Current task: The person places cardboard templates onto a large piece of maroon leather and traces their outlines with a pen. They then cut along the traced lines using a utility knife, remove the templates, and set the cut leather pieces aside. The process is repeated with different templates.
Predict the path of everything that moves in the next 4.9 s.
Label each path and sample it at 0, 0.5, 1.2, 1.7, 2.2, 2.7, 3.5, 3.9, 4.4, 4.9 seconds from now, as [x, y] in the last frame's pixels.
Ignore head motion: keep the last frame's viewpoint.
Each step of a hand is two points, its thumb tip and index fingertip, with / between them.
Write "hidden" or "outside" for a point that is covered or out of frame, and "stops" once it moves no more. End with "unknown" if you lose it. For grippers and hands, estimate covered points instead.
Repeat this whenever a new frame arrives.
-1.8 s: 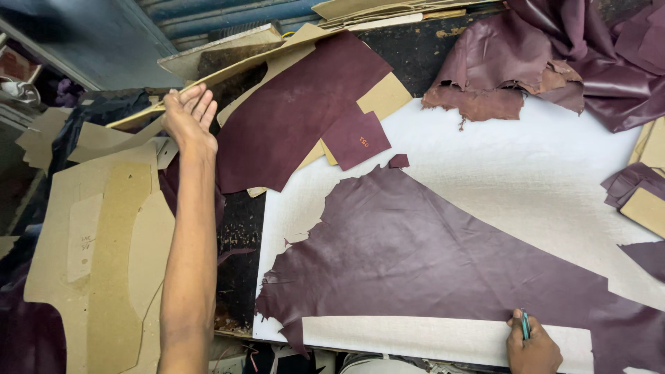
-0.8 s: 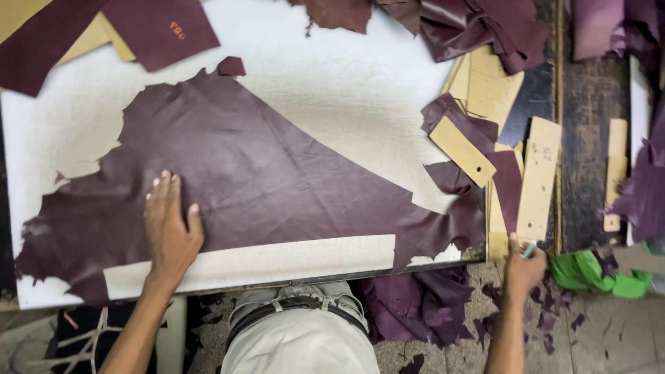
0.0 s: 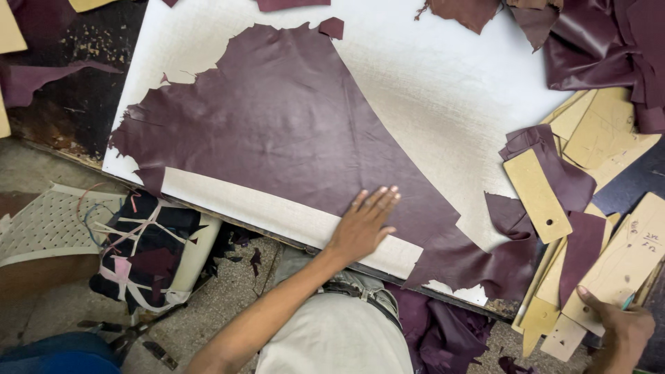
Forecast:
wide rectangular cardboard template with hole: [621, 260] [634, 299] [492, 241] [323, 192] [259, 165] [248, 154] [264, 160] [271, 158] [265, 165] [215, 161]
teal utility knife: [628, 302] [598, 301] [539, 297] [399, 257] [355, 238] [356, 239] [400, 242] [393, 243] [389, 239] [397, 237]
left hand: [396, 231]/[398, 197] [375, 223]/[386, 203] [214, 163]/[193, 135] [164, 173]/[165, 159] [143, 294]/[154, 285] [202, 300]/[204, 301] [152, 303]/[162, 292] [239, 192]/[241, 173] [245, 191]/[242, 178] [250, 189]/[249, 174]
right hand: [587, 293]/[607, 303] outside/[664, 325] [557, 268]/[541, 269] [405, 229]/[402, 229] [354, 207]/[354, 211] [351, 210]/[347, 218] [379, 232]/[396, 224] [373, 233]/[387, 223] [366, 233]/[383, 222] [375, 230]/[389, 224]

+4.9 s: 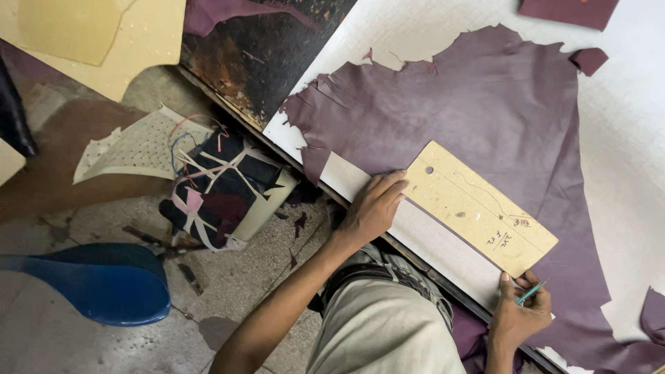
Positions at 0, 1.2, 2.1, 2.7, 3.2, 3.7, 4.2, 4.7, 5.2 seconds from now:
wide rectangular cardboard template with hole: [478, 209] [458, 199] [455, 202] [454, 204] [453, 201] [455, 200] stops
teal utility knife: [531, 293] [520, 288] [502, 287] [497, 285] [481, 307] [535, 242] [447, 134] [466, 130] [506, 98]
left hand: [403, 197]/[407, 181] [386, 190]/[390, 174] [371, 188]/[375, 175] [404, 206]/[373, 176] [405, 204]/[383, 158] [429, 212]/[410, 163] [459, 225]/[438, 184] [468, 232]/[449, 188] [462, 227]/[444, 166]
right hand: [505, 276]/[522, 274] [496, 273]/[518, 264] [484, 268]/[491, 273] [481, 268]/[501, 260] [464, 282]/[472, 276] [522, 244]/[520, 239] [429, 179]/[404, 172] [444, 175]/[421, 170] [473, 141]/[441, 124]

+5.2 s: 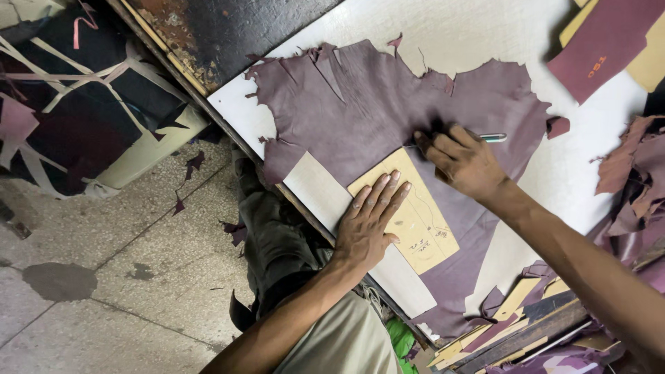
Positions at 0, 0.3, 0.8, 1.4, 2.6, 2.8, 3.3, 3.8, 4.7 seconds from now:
wide rectangular cardboard template with hole: [407, 211] [407, 211] [407, 211] [407, 211] [407, 211] [407, 211] [375, 251] [369, 261] [361, 207]
rectangular maroon leather piece: hidden hidden hidden hidden hidden hidden [407, 230] [400, 219] [403, 211]
teal utility knife: [486, 138] [412, 162] [448, 250] [404, 277] [396, 264] [395, 262] [447, 259] [446, 235] [396, 275]
left hand: [399, 237]/[405, 182] [396, 237]/[396, 183] [381, 234]/[387, 173] [376, 233]/[384, 170] [376, 178]/[401, 167] [374, 176]/[400, 157] [349, 228]/[374, 222] [343, 242]/[381, 230] [395, 191]/[401, 194]
right hand: [437, 163]/[417, 138] [416, 181]/[416, 159] [445, 267]/[452, 247] [403, 277]/[407, 270] [342, 223]/[349, 204] [392, 273]/[396, 259] [443, 263]/[447, 256] [427, 235]/[436, 235] [405, 256]/[398, 248]

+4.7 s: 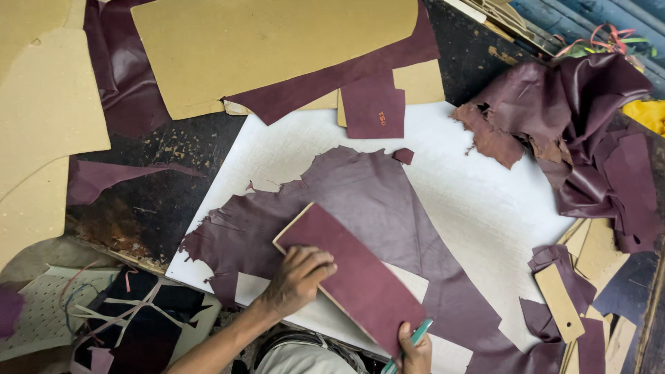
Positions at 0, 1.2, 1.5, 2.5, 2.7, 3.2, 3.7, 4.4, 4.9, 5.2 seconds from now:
large maroon leather hide: [353, 203] [311, 219] [295, 230] [296, 228] [299, 227] [286, 226] [259, 230] [264, 242] stops
wide rectangular cardboard template with hole: [330, 294] [440, 142] stops
rectangular maroon leather piece: [353, 278] [446, 134] stops
teal utility knife: [412, 342] outside outside [522, 359] [519, 355] [548, 317] [503, 282] [520, 346] outside outside
left hand: [321, 267]/[328, 267] [221, 190]/[208, 200] [193, 237]/[185, 226] [210, 224]/[187, 217] [223, 223]/[209, 222] [192, 221]/[184, 226] [211, 240]/[212, 235] [437, 369]/[453, 352] [481, 284]/[495, 264] [436, 315]/[450, 290]
right hand: [406, 318]/[401, 314] outside [497, 355]/[508, 368] [501, 346]/[505, 353] [502, 348]/[508, 358] [519, 316]/[525, 317] [476, 286]/[497, 289] [490, 337]/[494, 330] outside outside

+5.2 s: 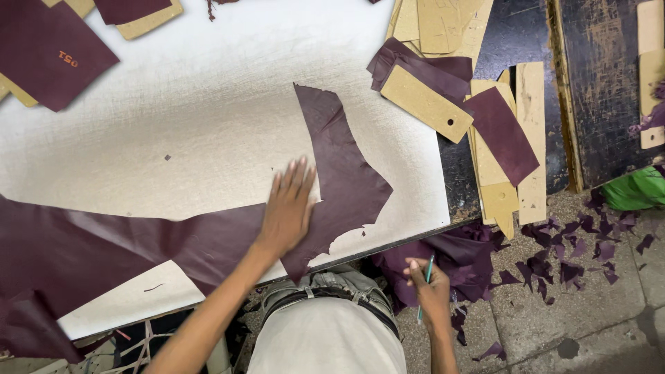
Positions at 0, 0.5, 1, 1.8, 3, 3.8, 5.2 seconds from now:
long narrow cardboard template: [532, 140] [532, 140] [540, 137] [349, 174] [260, 236] stops
teal utility knife: [426, 286] [504, 226] [552, 234] [427, 229] [380, 222] [374, 221] [404, 190]
left hand: [313, 199]/[310, 167] [277, 257]/[267, 232] [281, 248]/[270, 221] [179, 248]/[163, 222] [201, 277]/[192, 261] [210, 280]/[203, 261] [259, 277]/[251, 243]
right hand: [416, 261]/[408, 259] [492, 221]/[496, 220] [546, 210]/[552, 210] [418, 203]/[415, 207] [358, 227]/[363, 214] [358, 224]/[365, 212] [415, 199]/[402, 184]

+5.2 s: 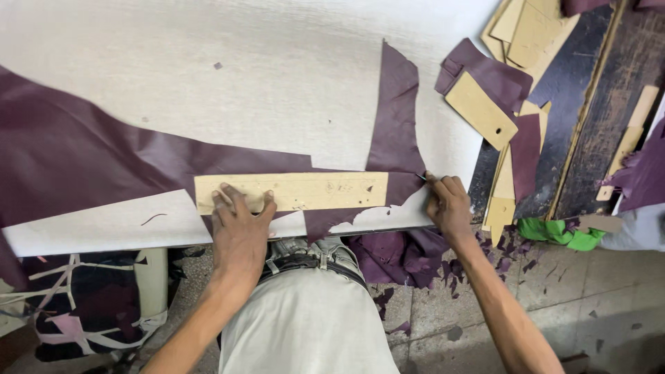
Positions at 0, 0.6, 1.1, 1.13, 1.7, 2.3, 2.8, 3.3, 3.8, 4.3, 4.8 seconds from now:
long narrow cardboard template: [291, 192] [291, 192] [291, 192] [291, 192] [291, 192] [291, 192] [291, 192] [291, 192] [291, 192] [293, 193] [303, 214]
teal utility knife: [426, 181] [383, 188] [398, 186] [400, 174] [502, 237] [223, 210] [217, 202] [296, 203] [363, 204] [420, 205] [414, 189]
pointed maroon leather offcut: [397, 114] [397, 114] [397, 114] [393, 118] [486, 250] hidden hidden hidden hidden hidden hidden
narrow maroon leather strip: hidden hidden hidden hidden hidden hidden hidden hidden hidden [321, 222] [294, 198]
left hand: [268, 229]/[268, 192] [346, 214]/[374, 180] [356, 207]/[376, 177] [356, 206]/[376, 177] [334, 205]/[325, 174] [263, 177]/[245, 164] [294, 191]/[289, 178] [304, 181]/[296, 171] [264, 174]/[253, 169] [273, 211]/[267, 169] [274, 221]/[294, 198]
right hand: [433, 192]/[427, 174] [384, 194]/[385, 183] [407, 198]/[401, 185] [409, 189]/[403, 175] [512, 246]/[511, 241] [221, 215]/[217, 196] [215, 208]/[217, 194] [249, 229]/[225, 206] [329, 229]/[312, 207] [414, 204]/[407, 195] [413, 188]/[404, 186]

